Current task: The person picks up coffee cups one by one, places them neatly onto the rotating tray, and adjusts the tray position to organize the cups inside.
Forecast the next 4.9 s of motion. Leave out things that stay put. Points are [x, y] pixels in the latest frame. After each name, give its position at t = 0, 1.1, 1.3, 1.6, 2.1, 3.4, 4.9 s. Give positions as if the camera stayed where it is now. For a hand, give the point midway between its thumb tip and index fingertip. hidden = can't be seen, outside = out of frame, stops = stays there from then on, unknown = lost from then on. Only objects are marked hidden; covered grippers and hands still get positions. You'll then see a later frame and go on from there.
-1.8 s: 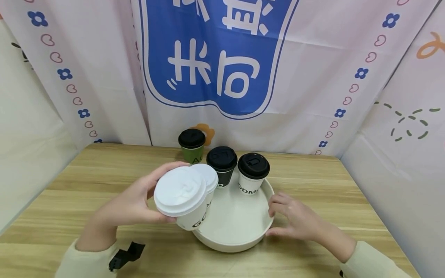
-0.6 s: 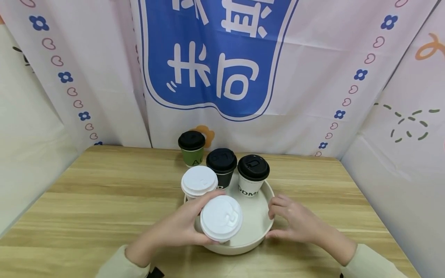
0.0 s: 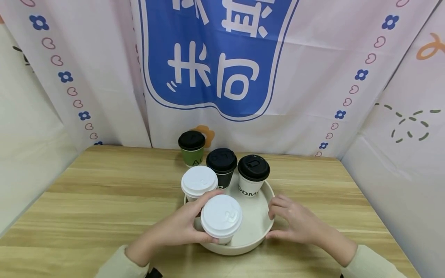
green paper coffee cup with black lid: [192, 148] [192, 148] [192, 148] [192, 148] [192, 148] [192, 148] [172, 153]
left hand: [216, 213] [157, 183] [154, 172] [155, 159] [166, 146] [184, 141] [166, 146]

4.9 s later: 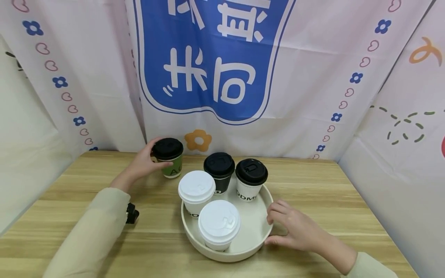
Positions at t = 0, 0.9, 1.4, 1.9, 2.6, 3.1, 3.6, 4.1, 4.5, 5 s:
green paper coffee cup with black lid: [169, 158] [150, 167] [148, 174] [152, 176] [151, 177] stops
left hand: [163, 150] [142, 160] [141, 166] stops
right hand: [260, 233] [260, 233] [260, 234] [259, 234] [255, 240] [251, 245] [247, 249] [265, 231] [270, 213] [266, 211]

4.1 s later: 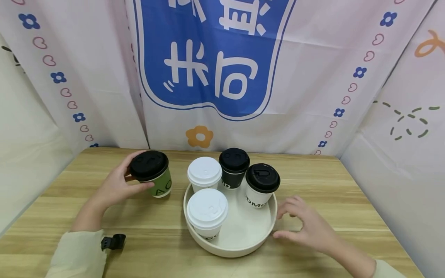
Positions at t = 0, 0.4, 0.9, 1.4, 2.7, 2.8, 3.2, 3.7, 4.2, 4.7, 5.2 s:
right hand: [268, 227] [272, 210] [268, 207] [266, 207] [263, 214] [262, 215] [260, 217] [259, 219] [257, 220] [260, 221] [264, 213]

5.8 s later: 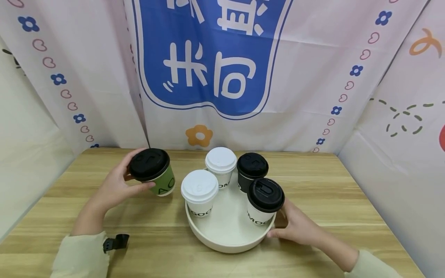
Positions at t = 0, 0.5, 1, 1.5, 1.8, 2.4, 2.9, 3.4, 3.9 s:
green paper coffee cup with black lid: [153, 171] [153, 172] [149, 177] [152, 188] [159, 195] [199, 207] [222, 208] [229, 216] [230, 218]
left hand: [145, 166] [145, 167] [142, 171] [145, 182] [150, 189] [191, 202] [216, 205] [224, 212] [224, 214]

